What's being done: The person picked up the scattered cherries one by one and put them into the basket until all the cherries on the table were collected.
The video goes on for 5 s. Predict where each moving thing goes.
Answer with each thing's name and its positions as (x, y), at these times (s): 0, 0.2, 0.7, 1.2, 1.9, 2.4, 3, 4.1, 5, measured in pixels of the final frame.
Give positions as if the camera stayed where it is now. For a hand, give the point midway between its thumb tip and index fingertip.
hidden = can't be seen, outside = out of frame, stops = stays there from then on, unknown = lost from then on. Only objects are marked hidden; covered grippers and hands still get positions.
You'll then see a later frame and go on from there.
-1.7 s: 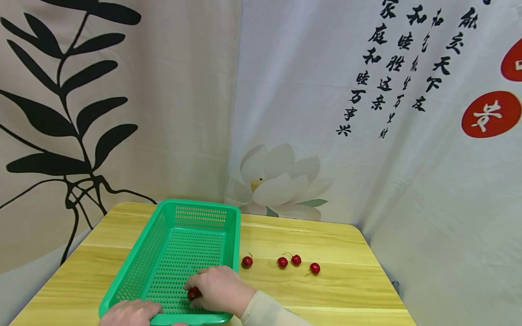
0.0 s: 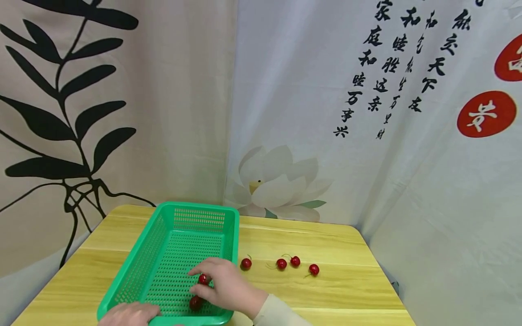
red cherry: (314, 270) (314, 270) (314, 270) (314, 270) (314, 270) (315, 271) (315, 271) (231, 266) (198, 296)
right hand: (187, 281) (214, 266) (302, 253) (310, 262) (305, 271) (306, 273) (305, 272) (221, 268) (187, 301)

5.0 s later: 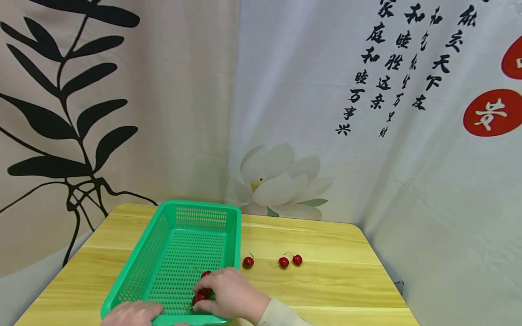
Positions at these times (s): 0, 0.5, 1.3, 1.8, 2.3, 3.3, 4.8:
red cherry: (201, 295) (201, 295) (203, 298) (202, 299) (201, 300) (208, 307) (208, 307)
right hand: (190, 300) (190, 300) (192, 306) (193, 307) (193, 308) (191, 291) (240, 262)

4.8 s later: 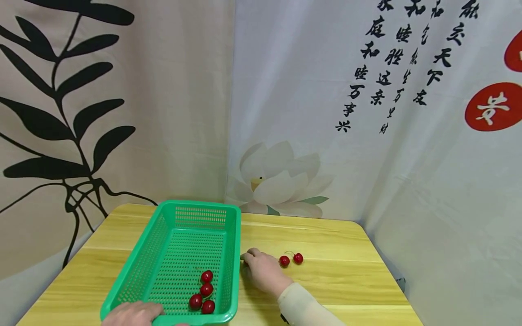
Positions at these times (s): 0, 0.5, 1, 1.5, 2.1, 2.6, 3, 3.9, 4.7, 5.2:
red cherry: hidden (246, 268) (247, 269) (249, 270) (252, 249) (234, 256) (217, 269) (204, 286) (206, 291) (205, 291)
right hand: (240, 261) (241, 268) (241, 271) (241, 270) (243, 250) (225, 257) (207, 270) (193, 289) (194, 296) (195, 296)

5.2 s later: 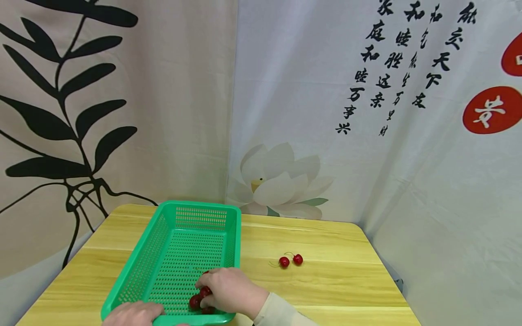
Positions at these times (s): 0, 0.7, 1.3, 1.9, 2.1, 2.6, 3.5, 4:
right hand: (195, 296) (196, 300) (195, 299) (211, 279) (237, 273) (299, 269) (290, 261) (290, 262)

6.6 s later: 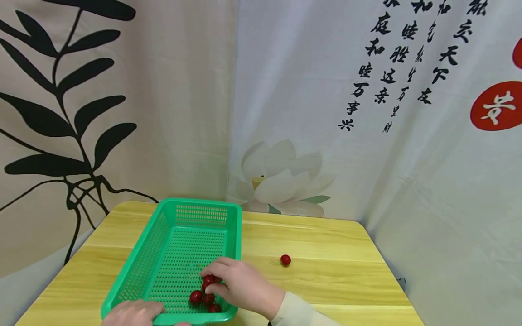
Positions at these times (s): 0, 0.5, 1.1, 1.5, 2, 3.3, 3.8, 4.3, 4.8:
red cherry: (210, 279) (203, 288) (201, 293) (200, 294) (198, 309) stops
right hand: (200, 283) (193, 292) (191, 298) (191, 299) (191, 300) (203, 279) (275, 242) (280, 256) (278, 258)

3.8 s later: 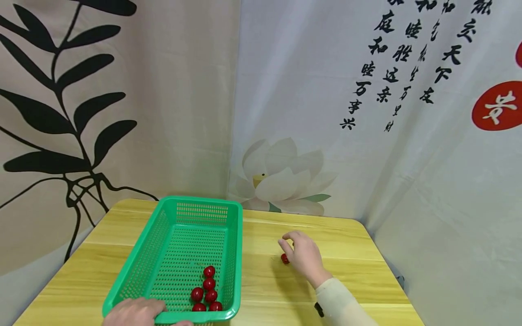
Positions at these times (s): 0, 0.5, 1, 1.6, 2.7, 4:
right hand: (276, 241) (280, 254) (279, 257) (278, 260) (278, 262) (275, 257)

